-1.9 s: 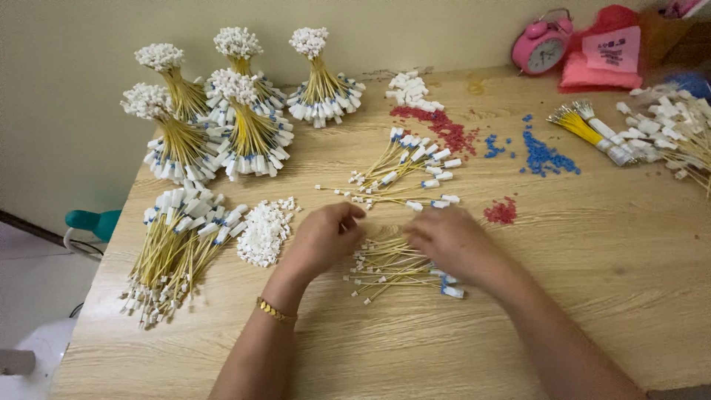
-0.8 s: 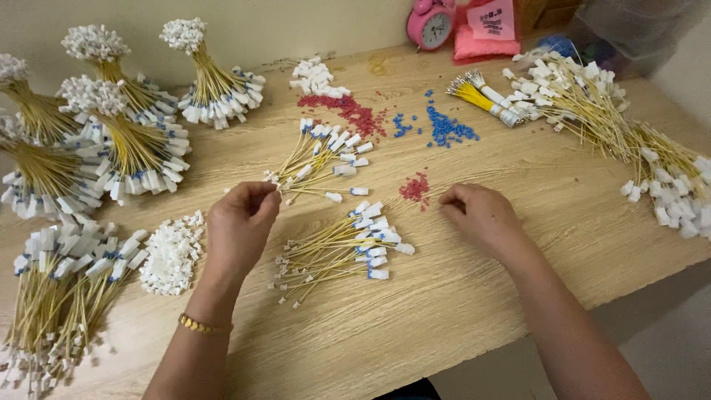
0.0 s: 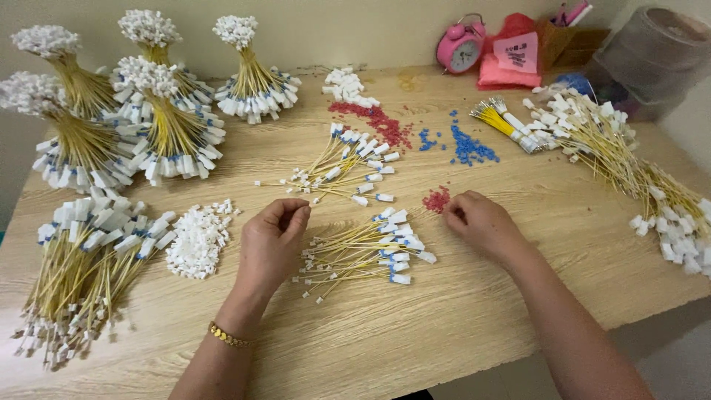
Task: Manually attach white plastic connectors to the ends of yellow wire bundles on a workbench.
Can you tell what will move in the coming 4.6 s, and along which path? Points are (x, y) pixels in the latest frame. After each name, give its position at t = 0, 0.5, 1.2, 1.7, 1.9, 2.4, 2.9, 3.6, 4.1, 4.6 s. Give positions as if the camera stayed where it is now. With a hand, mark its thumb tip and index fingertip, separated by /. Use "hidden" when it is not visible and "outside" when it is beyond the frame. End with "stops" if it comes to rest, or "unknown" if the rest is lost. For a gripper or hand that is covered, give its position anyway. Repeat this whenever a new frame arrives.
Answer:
yellow wire with white connectors: (349, 209) (337, 203) (340, 215) (341, 217) (341, 218) (346, 219) (356, 228) (356, 228) hidden hidden
yellow wire with white connectors: hidden hidden hidden hidden hidden hidden hidden hidden (337, 187) (342, 213)
left hand: (306, 210)/(306, 209) (300, 209)/(303, 202) (307, 217)/(305, 197) (308, 219)/(307, 197) (308, 218)/(306, 196) (312, 222)/(311, 198) (314, 207)/(312, 199) (296, 188)/(297, 179) (309, 185)/(308, 181) (308, 209)/(311, 203)
right hand: (444, 218)/(451, 218) (357, 202)/(350, 197) (320, 216)/(318, 209) (317, 220)/(319, 217) (318, 222)/(318, 217) (325, 219)/(319, 214) (415, 225)/(407, 213) (482, 221)/(480, 212) (466, 219)/(466, 212) (439, 212)/(439, 205)

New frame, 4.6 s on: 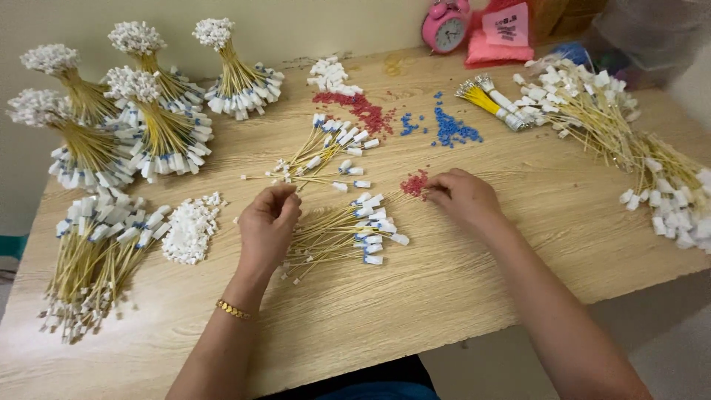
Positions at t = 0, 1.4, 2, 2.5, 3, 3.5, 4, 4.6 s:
yellow wire with white connectors: (328, 200) (325, 207) (327, 208) (335, 204) (333, 203) (334, 207) stops
left hand: (294, 197)/(297, 191) (288, 212)/(290, 203) (291, 214)/(287, 197) stops
right hand: (428, 194)/(429, 187) (320, 209)/(317, 202) (301, 207)/(294, 200) (301, 212)/(298, 197) (304, 220)/(298, 213) (304, 215)/(308, 207) (305, 219)/(302, 211) (306, 217)/(300, 211)

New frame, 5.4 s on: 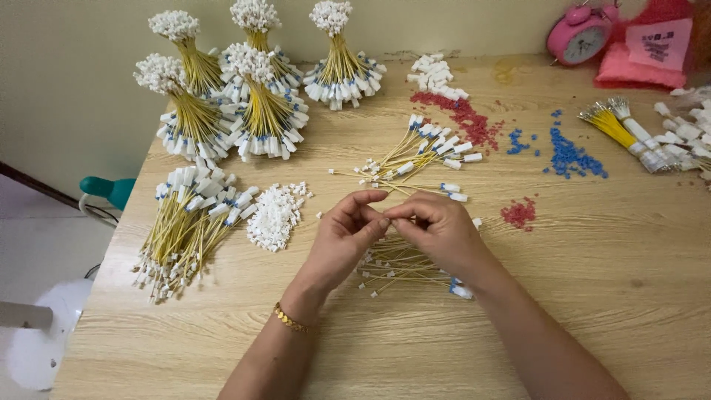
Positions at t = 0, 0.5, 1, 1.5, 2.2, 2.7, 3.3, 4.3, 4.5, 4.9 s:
yellow wire with white connectors: (420, 219) (403, 191) (396, 186) (396, 186) hidden hidden hidden hidden hidden hidden
yellow wire with white connectors: hidden hidden hidden hidden (403, 194) (412, 194) (403, 200) (414, 214) stops
left hand: (385, 222)/(386, 197) (369, 183)/(366, 169) (358, 153)/(356, 147) (363, 174)/(360, 156) (371, 201)/(368, 197) (379, 207)/(382, 201) (369, 208)/(373, 200) (376, 214)/(376, 197) stops
right hand: (397, 223)/(389, 218) (434, 217)/(428, 205) (561, 240)/(561, 228) (533, 226)/(535, 221) (541, 225)/(542, 223) (546, 230)/(549, 230) (406, 197)/(405, 199) (392, 221)/(387, 208) (390, 219)/(387, 209) (391, 222)/(385, 214)

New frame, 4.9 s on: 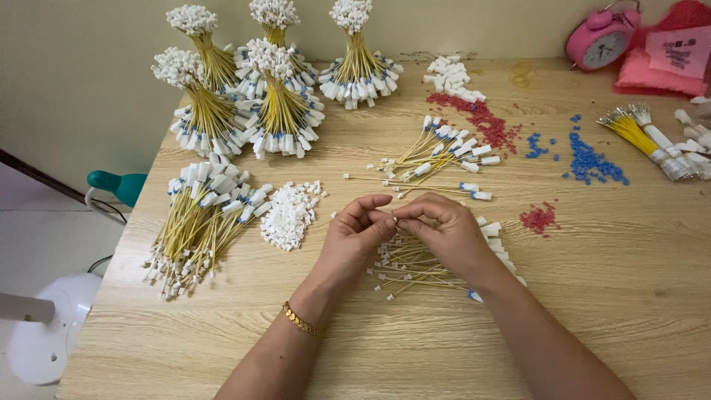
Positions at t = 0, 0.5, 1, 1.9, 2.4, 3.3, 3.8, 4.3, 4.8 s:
yellow wire with white connectors: (440, 192) (440, 192) (440, 192) (440, 192) (440, 192) (440, 192) (430, 188) (439, 188) (416, 184)
left hand: (389, 220)/(389, 199) (390, 222)/(391, 200) (389, 222)/(389, 199) (392, 222)/(391, 200) (391, 222)/(390, 199) (395, 226)/(397, 200) (383, 199)/(381, 190) (399, 192)/(396, 183) (380, 180)/(376, 177)
right hand: (401, 225)/(396, 217) (400, 225)/(397, 218) (401, 227)/(402, 221) (404, 228)/(401, 222) (406, 228)/(403, 222) (406, 229)/(400, 221) (494, 197)/(491, 187) (547, 237)/(547, 232) (572, 225)/(574, 226)

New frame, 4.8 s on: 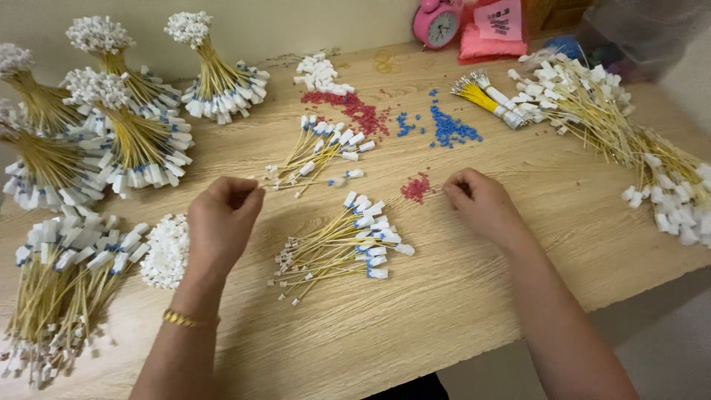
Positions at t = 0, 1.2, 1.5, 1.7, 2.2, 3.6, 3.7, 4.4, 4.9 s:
yellow wire with white connectors: (298, 187) (303, 208) (310, 214) (314, 216) (316, 219) (311, 218) (311, 218) hidden hidden
yellow wire with white connectors: (306, 181) (306, 181) (306, 181) (306, 181) (306, 181) (300, 183) (300, 184) (295, 200) (303, 209)
left hand: (259, 192)/(256, 190) (269, 222)/(276, 216) (269, 226)/(267, 208) (271, 228)/(269, 208) (274, 230)/(270, 207) (271, 194)/(263, 191) (267, 196)/(264, 192) (263, 214)/(265, 210) (259, 214)/(261, 212)
right hand: (446, 190)/(449, 190) (283, 222)/(279, 214) (286, 225)/(282, 217) (286, 231)/(282, 224) (287, 231)/(283, 226) (430, 195)/(435, 191) (427, 196)/(435, 193) (386, 189)/(385, 182) (285, 216)/(277, 211)

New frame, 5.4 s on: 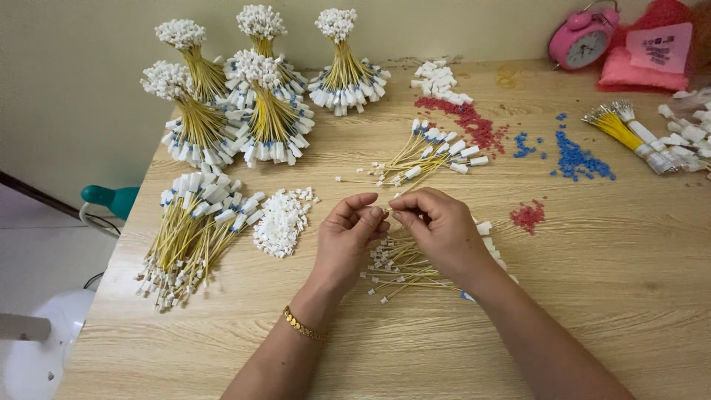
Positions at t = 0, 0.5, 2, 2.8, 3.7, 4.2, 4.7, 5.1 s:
yellow wire with white connectors: hidden hidden hidden (397, 180) (394, 210) (410, 212) (420, 214) (420, 215)
left hand: (376, 211)/(375, 199) (382, 215)/(380, 199) (383, 219)/(386, 205) (390, 187)/(386, 184) (371, 210)/(371, 200) (376, 216)/(373, 197) (381, 222)/(381, 202) (380, 222)/(379, 201)
right hand: (397, 215)/(394, 206) (394, 221)/(393, 213) (424, 223)/(423, 217) (545, 197)/(546, 192) (424, 197)/(417, 191) (396, 211)/(394, 205) (391, 225)/(391, 213) (393, 226)/(389, 218)

